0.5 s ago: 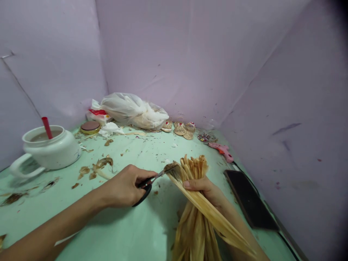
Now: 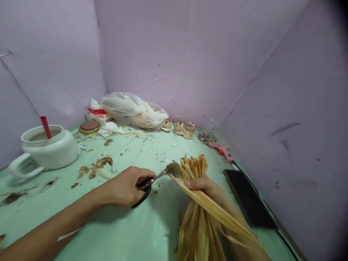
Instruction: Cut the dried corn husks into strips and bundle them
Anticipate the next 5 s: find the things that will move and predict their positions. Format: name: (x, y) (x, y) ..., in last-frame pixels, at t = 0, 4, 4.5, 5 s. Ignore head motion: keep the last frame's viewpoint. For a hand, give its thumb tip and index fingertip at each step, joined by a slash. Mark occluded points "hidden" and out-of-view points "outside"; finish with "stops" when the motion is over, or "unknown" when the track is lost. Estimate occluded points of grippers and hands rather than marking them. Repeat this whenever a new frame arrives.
black-handled scissors: (149, 183) (155, 186) (155, 187) (124, 148)
left hand: (151, 192)/(157, 190) (152, 196)/(161, 195) (150, 196)/(159, 198) (125, 156)/(127, 148)

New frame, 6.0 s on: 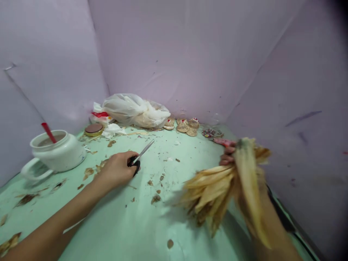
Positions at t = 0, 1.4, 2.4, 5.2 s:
black-handled scissors: (138, 159) (190, 155) (214, 143) hidden
bundle of dried corn husks: (228, 180) (206, 176) (240, 149) hidden
left hand: (138, 166)/(140, 160) (199, 153)/(198, 146) (241, 169)/(228, 155) (161, 139)/(154, 134)
right hand: (229, 154)/(225, 145) (216, 152)/(210, 151) (249, 133)/(250, 133) unknown

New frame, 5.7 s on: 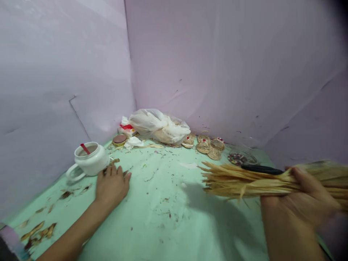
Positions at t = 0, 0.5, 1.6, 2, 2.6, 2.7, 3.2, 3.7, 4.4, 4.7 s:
black-handled scissors: (262, 170) (185, 186) (145, 158) stops
bundle of dried corn husks: (275, 182) (186, 198) (190, 209) (188, 215) (174, 225) (175, 227) (176, 226) (179, 215) (186, 207) (184, 210)
thin pale corn husk strip: hidden hidden hidden hidden (145, 177) (159, 184) (181, 197) hidden hidden hidden
brown corn husk scraps: (110, 165) (99, 180) (99, 180) (99, 180) (99, 180) (99, 180) (99, 180) (102, 194) (103, 185) (97, 195)
left hand: (128, 173)/(122, 170) (174, 159)/(175, 163) (141, 148)/(144, 148) (131, 156)/(133, 155) (142, 184)/(139, 187) (161, 189)/(157, 191) (172, 204)/(175, 209) (173, 175)/(173, 177) (166, 167)/(164, 167) (151, 183)/(150, 183)
right hand: (284, 166)/(289, 169) (187, 169)/(186, 168) (189, 185)/(191, 187) (187, 186)/(189, 188) (175, 194)/(175, 193) (175, 194)/(175, 194) (177, 194)/(178, 191) (182, 197)/(187, 190) (187, 197)/(190, 190) (184, 196)/(188, 189)

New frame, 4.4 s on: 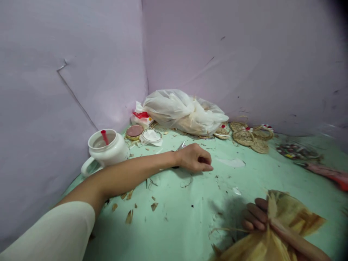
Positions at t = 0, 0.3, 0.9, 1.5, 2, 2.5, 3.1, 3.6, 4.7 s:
black-handled scissors: (181, 148) (181, 148) (181, 148) (181, 148) (181, 148) (183, 152) (177, 136) stops
bundle of dried corn husks: (269, 236) (270, 242) (269, 259) outside outside outside outside outside (187, 179)
brown corn husk scraps: (128, 197) (123, 213) hidden hidden hidden hidden hidden hidden hidden
left hand: (214, 169)/(208, 168) (205, 198)/(198, 196) outside (129, 181)/(135, 177) (256, 259)/(237, 259) (177, 162)/(179, 155) (259, 182)/(248, 177) outside (195, 161)/(194, 167)
right hand: (270, 220)/(263, 205) (269, 221)/(261, 204) (271, 224)/(262, 209) (277, 227)/(272, 226) outside/(284, 246) (331, 214)/(332, 218) (302, 249)/(277, 236) (306, 219)/(276, 199) (220, 155)/(217, 156)

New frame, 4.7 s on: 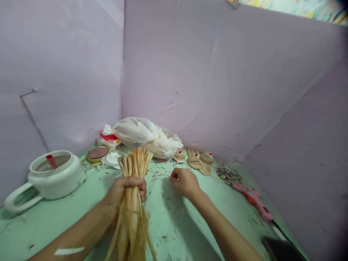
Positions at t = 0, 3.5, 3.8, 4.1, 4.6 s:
bundle of dried corn husks: (132, 202) (158, 169) (124, 215) (140, 231) (139, 229)
left hand: (142, 184)/(140, 190) (172, 160)/(168, 158) (150, 205)/(157, 188) (161, 207)/(164, 203) (151, 197)/(154, 194)

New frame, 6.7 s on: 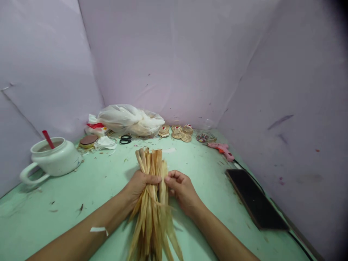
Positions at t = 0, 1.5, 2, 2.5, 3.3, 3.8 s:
bundle of dried corn husks: (148, 201) hidden (135, 193) (133, 191) (150, 201) (152, 206)
single tapered corn husk piece: (165, 201) (168, 201) (187, 182) (188, 178) (168, 207) (168, 222)
right hand: (166, 176)/(169, 179) (167, 173)/(171, 166) (179, 167)/(175, 164) (182, 176)/(187, 178) (160, 179)/(161, 180) (166, 204)/(156, 174)

